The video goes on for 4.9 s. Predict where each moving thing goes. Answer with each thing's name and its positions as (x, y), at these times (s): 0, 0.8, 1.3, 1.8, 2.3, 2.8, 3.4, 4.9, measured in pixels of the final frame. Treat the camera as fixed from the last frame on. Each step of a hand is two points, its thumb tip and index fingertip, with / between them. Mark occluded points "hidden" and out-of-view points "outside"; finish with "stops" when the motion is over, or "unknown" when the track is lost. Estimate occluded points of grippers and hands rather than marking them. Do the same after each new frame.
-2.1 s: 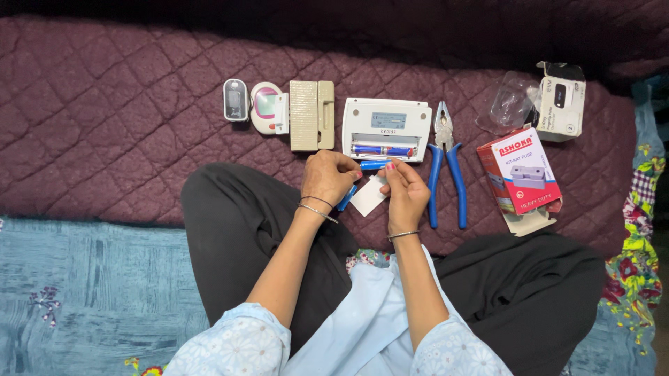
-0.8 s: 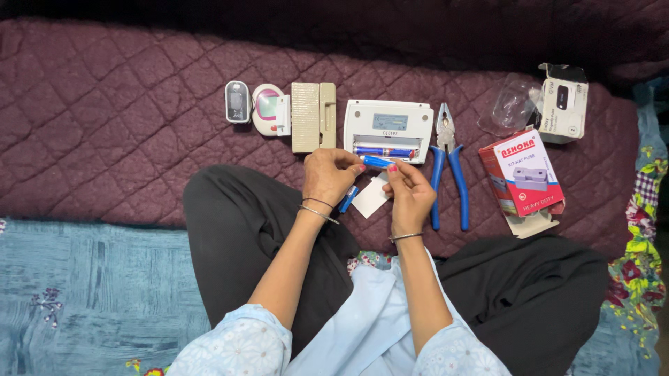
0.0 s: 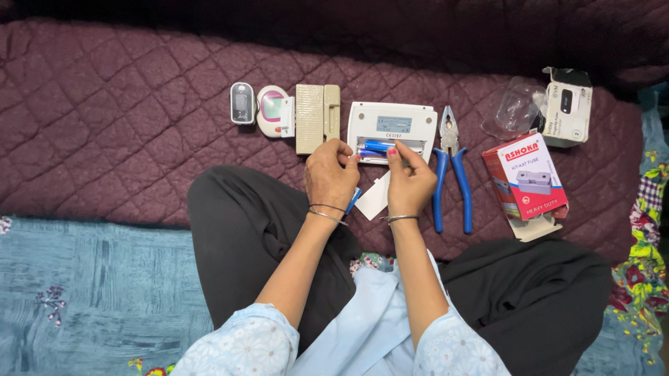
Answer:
left hand: (355, 156)/(349, 154) (360, 156)/(349, 147) (359, 156)/(351, 149) (359, 155)/(352, 154) (360, 156)/(350, 156) (365, 156)/(351, 152) (384, 149)/(354, 153) (392, 149)/(355, 147)
right hand: (390, 151)/(398, 142) (389, 154)/(398, 145) (390, 153)/(399, 148) (389, 152)/(396, 149) (384, 152)/(392, 150) (384, 150)/(391, 149) (393, 159)/(391, 147) (397, 174)/(397, 144)

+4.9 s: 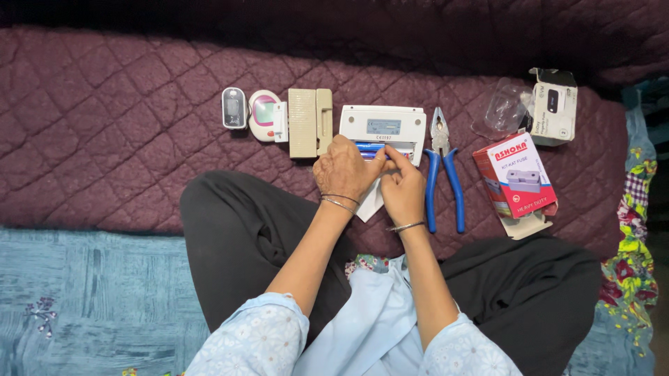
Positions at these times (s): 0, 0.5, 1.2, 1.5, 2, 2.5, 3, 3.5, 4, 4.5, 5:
blue AA battery: hidden hidden (348, 202) (356, 195) (375, 175) (377, 174) (378, 178) (378, 181) (376, 181) (375, 179) (385, 173)
left hand: (384, 152)/(348, 151) (378, 159)/(343, 162) (355, 134)/(336, 166) (362, 144)/(346, 170) (369, 176)/(372, 168) (371, 172)/(379, 167) (372, 171)/(379, 164) (372, 172)/(380, 167) (368, 170)/(376, 169) (367, 166)/(372, 169) (358, 149)/(367, 162)
right hand: (389, 176)/(388, 147) (387, 174)/(392, 148) (335, 222)/(354, 181) (343, 208)/(367, 181) (360, 194)/(394, 151) (366, 193)/(400, 154) (368, 194)/(388, 164) (376, 189)/(389, 169) (387, 187)/(401, 166) (384, 186)/(386, 172) (397, 179)/(393, 172)

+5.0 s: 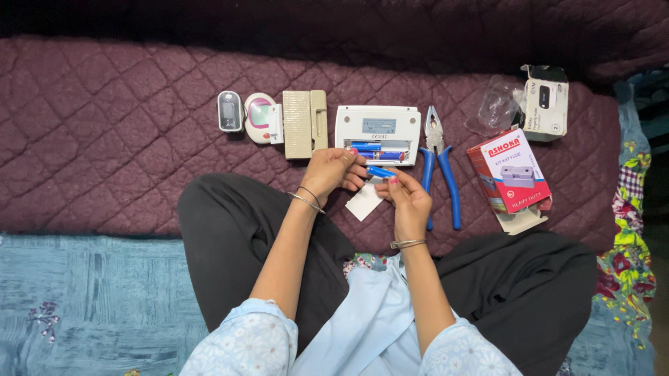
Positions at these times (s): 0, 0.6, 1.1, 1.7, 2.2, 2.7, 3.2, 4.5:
left hand: (353, 150)/(362, 162) (312, 134)/(327, 140) (308, 135)/(326, 138) (349, 151)/(350, 146) (364, 181)/(351, 155) (371, 184)/(360, 156) (377, 187)/(367, 156) (372, 177)/(364, 151)

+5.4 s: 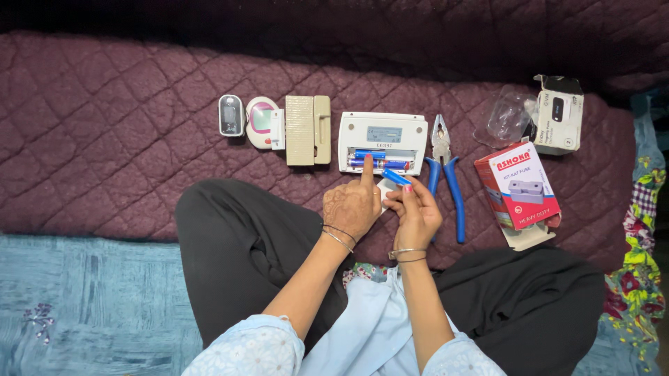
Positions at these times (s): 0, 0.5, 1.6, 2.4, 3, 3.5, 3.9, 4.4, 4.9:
blue AA battery: (396, 179) (404, 159) (403, 158) (402, 161) (403, 161) (398, 164) (408, 166) (407, 163) (404, 162)
left hand: (377, 191)/(366, 153) (373, 182)/(366, 150) (374, 182)/(367, 154) (389, 169)/(386, 160) (390, 167)/(388, 158) (393, 168)/(390, 157) (384, 162)/(349, 132) (391, 156)/(310, 122) (388, 156)/(321, 118)
right hand: (409, 188)/(407, 178) (413, 168)/(418, 157) (418, 161)/(421, 160) (420, 170)/(429, 165) (416, 169)/(427, 160) (409, 174)/(407, 160) (414, 175)/(417, 162) (414, 171)/(415, 160) (411, 168)/(413, 157)

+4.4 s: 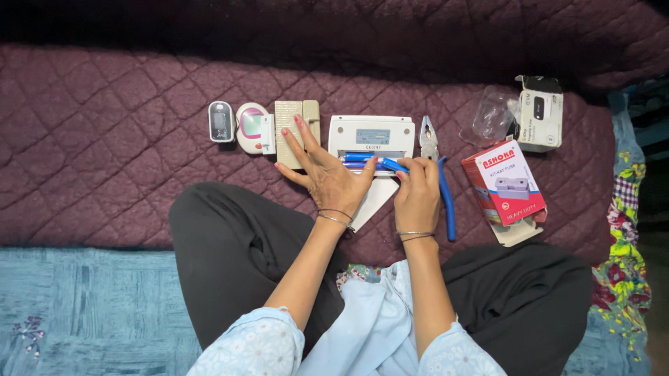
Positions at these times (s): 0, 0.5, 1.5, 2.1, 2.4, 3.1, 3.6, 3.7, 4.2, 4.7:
left hand: (379, 159)/(299, 128) (375, 159)/(310, 124) (375, 162)/(307, 126) (377, 163)/(313, 126) (377, 162)/(313, 127) (374, 160)/(314, 128) (371, 159)/(310, 128) (371, 159)/(310, 127) (367, 161)/(311, 127) (365, 160)/(353, 140)
right hand: (401, 173)/(402, 162) (398, 170)/(399, 159) (402, 172)/(393, 163) (398, 167)/(392, 161) (383, 168)/(377, 164) (396, 167)/(394, 160) (397, 168)/(396, 159) (398, 169)/(396, 159) (398, 167)/(415, 158) (386, 164)/(400, 144)

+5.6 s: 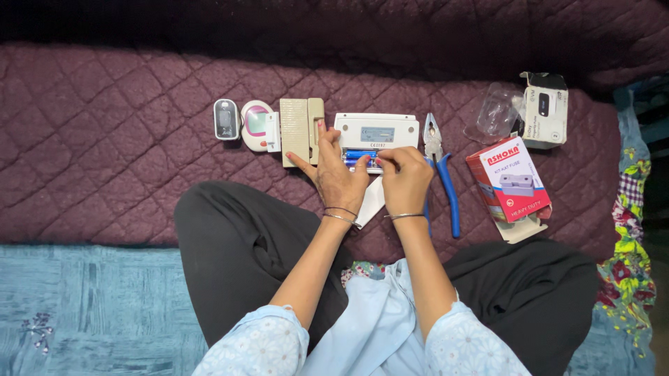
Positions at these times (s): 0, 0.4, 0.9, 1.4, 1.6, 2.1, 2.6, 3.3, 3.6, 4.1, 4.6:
right hand: (382, 158)/(383, 152) (386, 162)/(390, 155) (379, 157)/(384, 155) (386, 158)/(387, 151) (392, 162)/(403, 154) (402, 156)/(422, 148) (391, 155)/(418, 147) (379, 165)/(382, 152) (382, 166)/(376, 158) (400, 158)/(391, 154) (386, 158)/(371, 156)

